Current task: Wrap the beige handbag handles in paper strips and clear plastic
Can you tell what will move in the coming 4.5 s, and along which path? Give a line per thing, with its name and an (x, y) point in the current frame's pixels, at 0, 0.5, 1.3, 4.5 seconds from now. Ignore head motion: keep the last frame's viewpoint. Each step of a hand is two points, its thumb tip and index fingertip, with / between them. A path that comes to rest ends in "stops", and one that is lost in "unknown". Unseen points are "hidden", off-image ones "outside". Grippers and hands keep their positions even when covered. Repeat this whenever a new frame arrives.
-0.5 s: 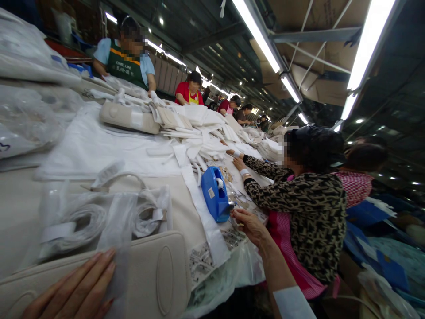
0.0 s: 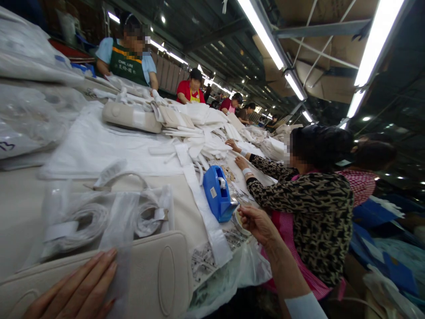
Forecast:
beige handbag: hidden (101, 283) (96, 298) (103, 275)
translucent wrapping strip: hidden (118, 249) (116, 260) (119, 242)
piece of clear tape: (236, 205) (231, 219) (114, 245) hidden
right hand: (240, 208)/(241, 209) (230, 226)/(232, 232) (123, 234)/(125, 241) (230, 234)/(231, 242)

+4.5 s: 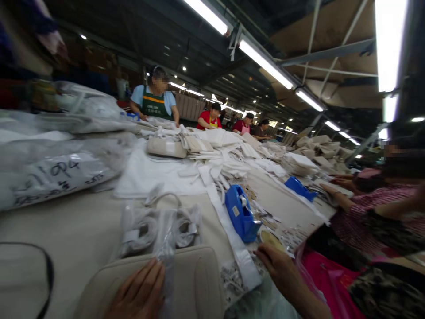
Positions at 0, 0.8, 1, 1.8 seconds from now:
piece of clear tape: (253, 253) (164, 246) (164, 248) hidden
right hand: (257, 253)/(258, 262) (173, 238)/(174, 242) (172, 243)/(172, 241) (179, 275)/(161, 260)

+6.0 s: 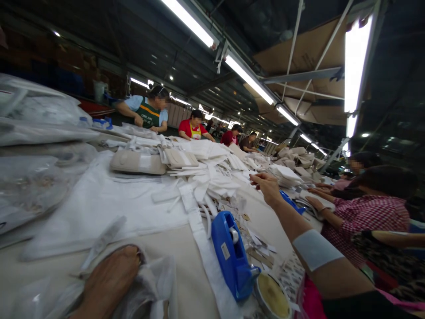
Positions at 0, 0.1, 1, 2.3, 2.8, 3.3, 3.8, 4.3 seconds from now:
beige handbag: hidden (118, 298) (114, 294) outside outside outside outside outside
small brown hang tag with string: (252, 181) (245, 182) (143, 244) (145, 244) (150, 250) (150, 250) (148, 241) (142, 238)
right hand: (247, 173)/(251, 179) (240, 174)/(245, 179) (138, 235)/(146, 240) (136, 236)/(145, 241) (150, 255)/(144, 252) (151, 248)/(149, 257) (145, 237)/(147, 256) (138, 234)/(146, 256)

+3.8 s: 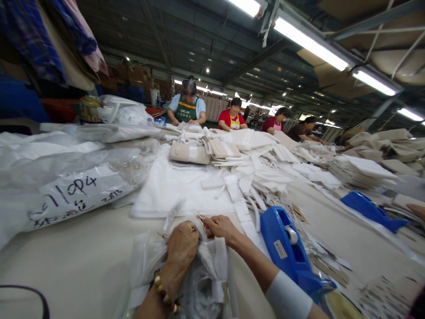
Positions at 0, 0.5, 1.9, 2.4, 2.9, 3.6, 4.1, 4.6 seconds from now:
beige handbag: (186, 289) (185, 292) (187, 302) (187, 302) (187, 302) (187, 302) (186, 272) (183, 270)
small brown hang tag with string: (204, 222) (200, 219) (211, 222) (199, 215) (204, 218) (197, 217) (222, 207) (220, 212)
left hand: (193, 230)/(198, 234) (194, 232)/(200, 238) (195, 215)/(196, 217) (206, 224)/(204, 205) (205, 222)/(208, 223) (199, 221)/(198, 212) (202, 222)/(207, 227) (202, 224)/(205, 221)
right hand: (201, 218)/(204, 235) (197, 215)/(205, 235) (217, 224)/(214, 228) (207, 223)/(209, 221) (202, 216)/(205, 217) (198, 224)/(198, 230) (216, 210)/(213, 217) (216, 216)/(219, 220)

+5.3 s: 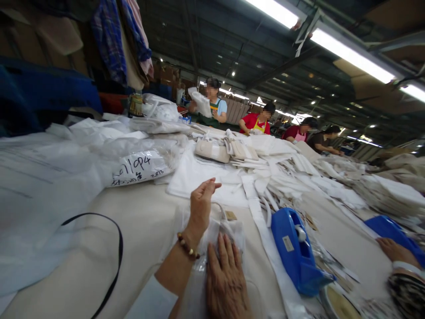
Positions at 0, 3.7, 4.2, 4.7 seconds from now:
beige handbag: (206, 279) (213, 279) (219, 274) (216, 273)
left hand: (211, 182)/(214, 179) (228, 275)/(245, 264) (227, 276)/(250, 268) (227, 281)/(250, 284)

